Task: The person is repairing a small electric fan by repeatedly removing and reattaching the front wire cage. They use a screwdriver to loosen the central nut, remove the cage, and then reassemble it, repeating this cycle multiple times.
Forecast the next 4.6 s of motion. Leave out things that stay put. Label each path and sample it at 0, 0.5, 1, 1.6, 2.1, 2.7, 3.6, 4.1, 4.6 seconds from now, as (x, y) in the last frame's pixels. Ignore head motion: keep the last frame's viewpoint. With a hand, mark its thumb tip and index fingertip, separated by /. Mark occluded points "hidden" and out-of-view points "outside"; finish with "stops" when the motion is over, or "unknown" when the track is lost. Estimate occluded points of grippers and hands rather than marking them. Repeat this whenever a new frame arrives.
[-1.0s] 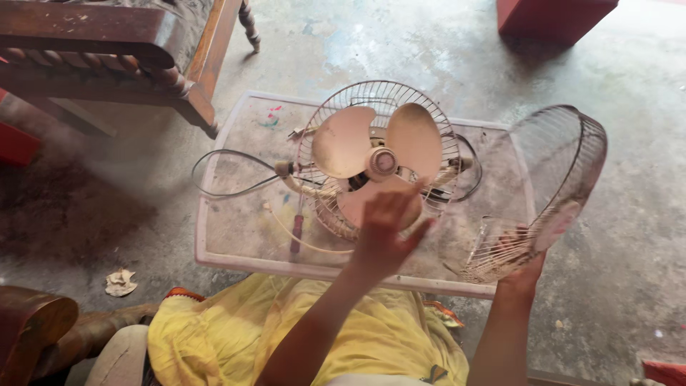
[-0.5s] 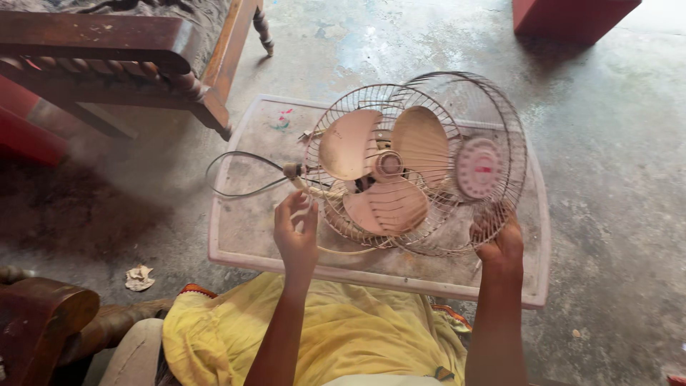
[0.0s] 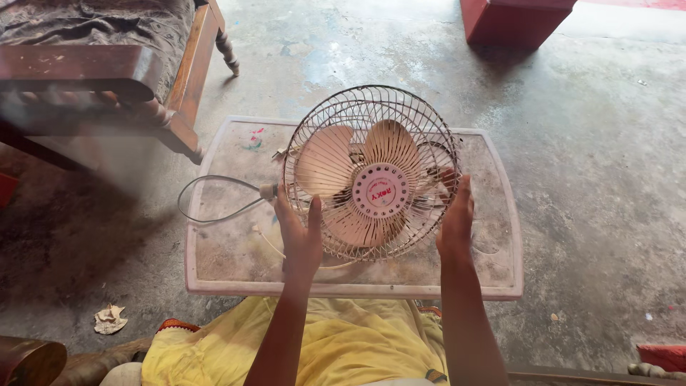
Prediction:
front wire fan cage: (374, 178) (375, 176) (371, 179) (366, 177) (426, 191) stops
red string: hidden hidden hidden hidden outside outside (215, 310) (453, 223) (443, 266)
left hand: (316, 197)/(281, 184) (330, 188)/(283, 180) (326, 186)/(280, 176) (311, 198)/(271, 180) (114, 278)/(113, 269) outside (195, 294)/(187, 277) (307, 266)/(308, 265) (330, 263)/(331, 255)
right hand: (468, 180)/(458, 178) (441, 174)/(450, 168) (435, 180)/(451, 170) (439, 179)/(458, 165) (421, 192)/(429, 180) (213, 250)/(201, 238) (320, 278)/(305, 271) (444, 228)/(448, 222) (447, 233)/(437, 231)

